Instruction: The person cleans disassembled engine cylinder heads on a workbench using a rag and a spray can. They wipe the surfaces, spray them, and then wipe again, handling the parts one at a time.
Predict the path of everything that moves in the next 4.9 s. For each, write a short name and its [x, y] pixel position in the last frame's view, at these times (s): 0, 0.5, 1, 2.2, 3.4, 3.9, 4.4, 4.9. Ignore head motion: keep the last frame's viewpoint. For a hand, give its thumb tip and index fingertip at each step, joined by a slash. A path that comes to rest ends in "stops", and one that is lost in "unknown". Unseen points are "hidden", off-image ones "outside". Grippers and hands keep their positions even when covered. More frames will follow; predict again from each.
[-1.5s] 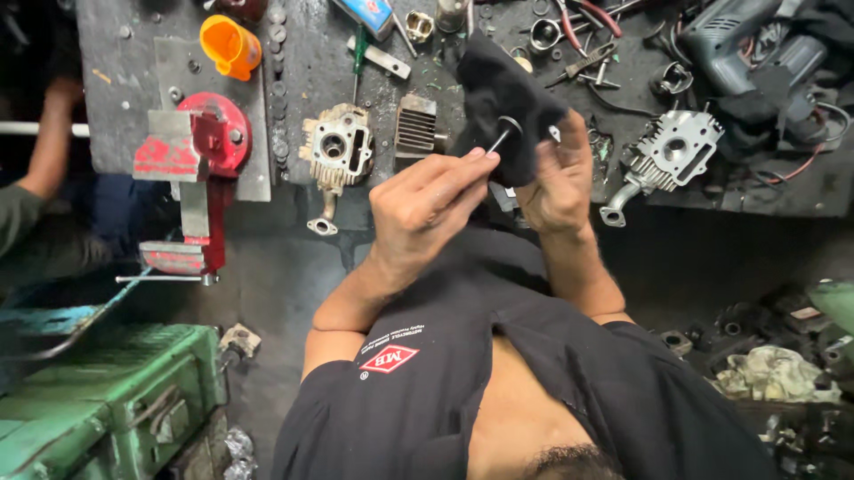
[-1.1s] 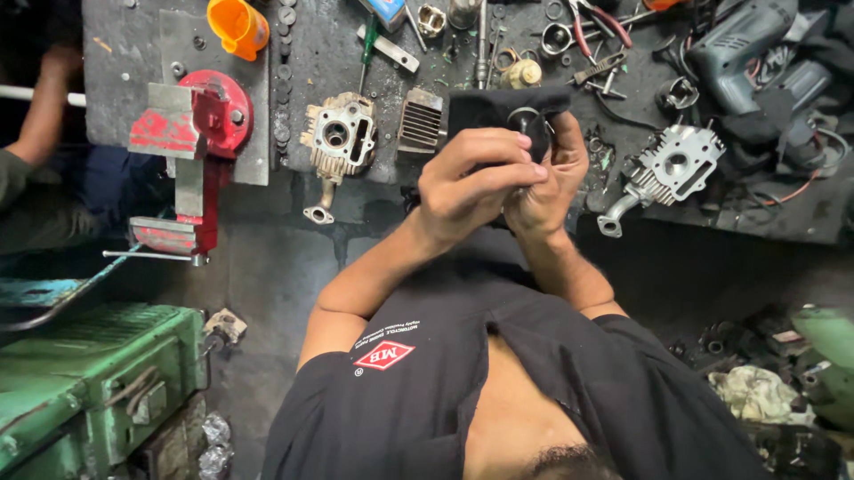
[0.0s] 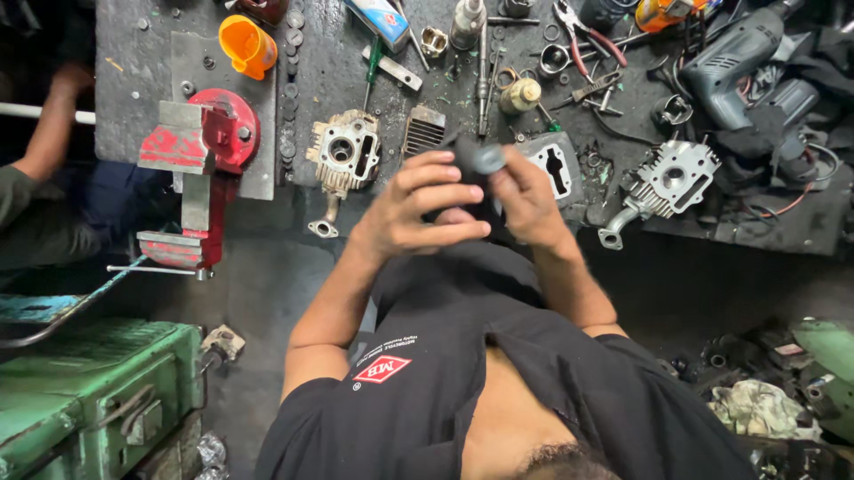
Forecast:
black rag: [470, 167] [443, 167] [466, 192] [486, 166] [614, 160] [655, 201] [500, 165] [486, 156]
metal engine valve: [487, 161] [485, 169] [484, 177] [537, 164] [755, 110] [634, 137] [501, 167] [489, 157]
left hand: [471, 208]/[487, 219] [434, 229]/[440, 208] [457, 194]/[448, 165] [486, 190]/[474, 162] [491, 235]/[488, 218] [446, 256]/[446, 247] [512, 217]/[489, 214] [482, 194]/[472, 201]
right hand: [493, 170]/[482, 160] [465, 223]/[464, 212] [484, 183]/[479, 169] [503, 183]/[511, 178] [735, 117]/[694, 112] outside/[838, 111] [514, 167]/[521, 177] [504, 156]/[509, 173]

